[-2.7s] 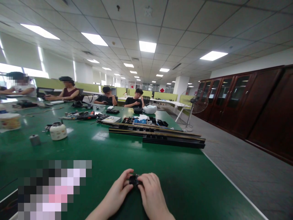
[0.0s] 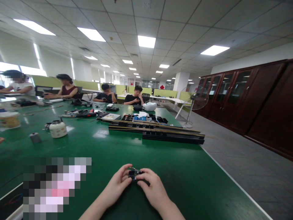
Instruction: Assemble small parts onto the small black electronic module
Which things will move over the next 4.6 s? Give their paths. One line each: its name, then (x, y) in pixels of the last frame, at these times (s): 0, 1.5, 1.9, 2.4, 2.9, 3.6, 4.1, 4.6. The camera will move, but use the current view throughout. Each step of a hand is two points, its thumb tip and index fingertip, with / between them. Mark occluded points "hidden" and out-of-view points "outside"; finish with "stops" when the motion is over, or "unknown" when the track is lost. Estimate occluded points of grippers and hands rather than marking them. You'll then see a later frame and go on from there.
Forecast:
left hand: (133, 177)/(133, 166) (128, 181)/(132, 167) (129, 180)/(133, 167) (131, 178)/(133, 165) (131, 181)/(133, 165) (130, 183)/(133, 167) (129, 186)/(134, 170) (129, 185)/(135, 173)
right hand: (140, 182)/(135, 180) (144, 179)/(139, 170) (140, 185)/(137, 171) (139, 181)/(137, 175) (139, 180)/(136, 175) (139, 185)/(135, 178) stops

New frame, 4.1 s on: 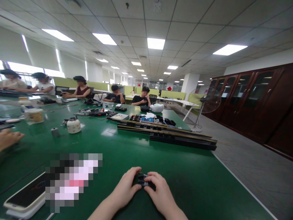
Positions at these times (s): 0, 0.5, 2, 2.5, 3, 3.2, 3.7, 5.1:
small black electronic module: (141, 180) (141, 180) (142, 177) (143, 179) (141, 180) (141, 180) (141, 178) (143, 174)
small dark gray part: hidden hidden (171, 166) (155, 170) hidden hidden hidden hidden
left hand: (137, 186)/(142, 171) (138, 185)/(144, 174) (136, 183)/(142, 171) (136, 185)/(142, 172) (137, 185)/(143, 173) (137, 186)/(143, 174) (137, 182)/(141, 170) (138, 180)/(141, 167)
right hand: (147, 187)/(144, 182) (147, 187)/(143, 181) (171, 168)/(172, 162) (156, 173)/(157, 167) (146, 185)/(143, 179) (146, 187)/(144, 180) (147, 186)/(143, 176) (151, 181)/(148, 170)

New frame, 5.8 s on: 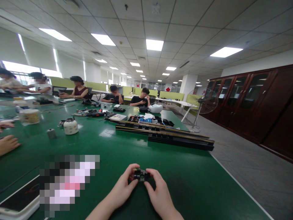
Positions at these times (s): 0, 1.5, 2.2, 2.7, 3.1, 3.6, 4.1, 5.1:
small dark gray part: hidden hidden (156, 169) (171, 165) (168, 167) (156, 169) hidden hidden
right hand: (149, 184)/(145, 171) (145, 187)/(143, 182) (157, 173)/(157, 168) (170, 168)/(172, 163) (167, 171)/(169, 164) (157, 174)/(156, 168) (147, 181)/(143, 175) (146, 184)/(141, 179)

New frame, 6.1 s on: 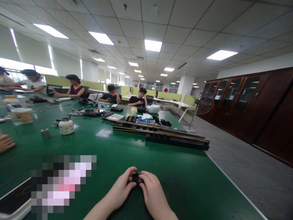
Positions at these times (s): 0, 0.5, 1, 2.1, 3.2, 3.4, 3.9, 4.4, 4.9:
small dark gray part: hidden hidden hidden hidden hidden hidden hidden (151, 172) (162, 168)
left hand: (133, 184)/(138, 171) (134, 184)/(138, 170) (134, 183)/(138, 170) (135, 175)/(135, 164) (133, 163)/(143, 167) (134, 162)/(143, 165) (135, 164)/(139, 169) (133, 162)/(140, 167) (133, 163)/(139, 166)
right hand: (144, 183)/(137, 178) (144, 183)/(138, 177) (143, 184)/(137, 180) (145, 183)/(142, 169) (145, 184)/(140, 175) (144, 183)/(140, 174) (142, 184)/(138, 178) (152, 176)/(150, 170) (161, 171)/(160, 165)

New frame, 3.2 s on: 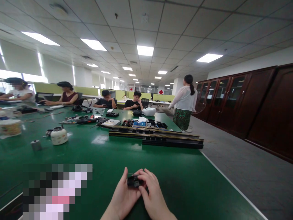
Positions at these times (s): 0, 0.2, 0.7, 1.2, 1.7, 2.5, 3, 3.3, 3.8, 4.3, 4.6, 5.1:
small dark gray part: hidden hidden hidden (149, 176) (158, 171) (147, 178) hidden hidden hidden hidden hidden hidden
right hand: (143, 189)/(137, 180) (142, 188)/(137, 179) (140, 189)/(136, 183) (149, 180)/(147, 174) (158, 174)/(157, 168) (147, 181)/(146, 176) (140, 187)/(137, 181) (139, 187)/(136, 181) (140, 188)/(137, 183) (141, 189)/(136, 179) (140, 189)/(138, 177) (139, 189)/(138, 175)

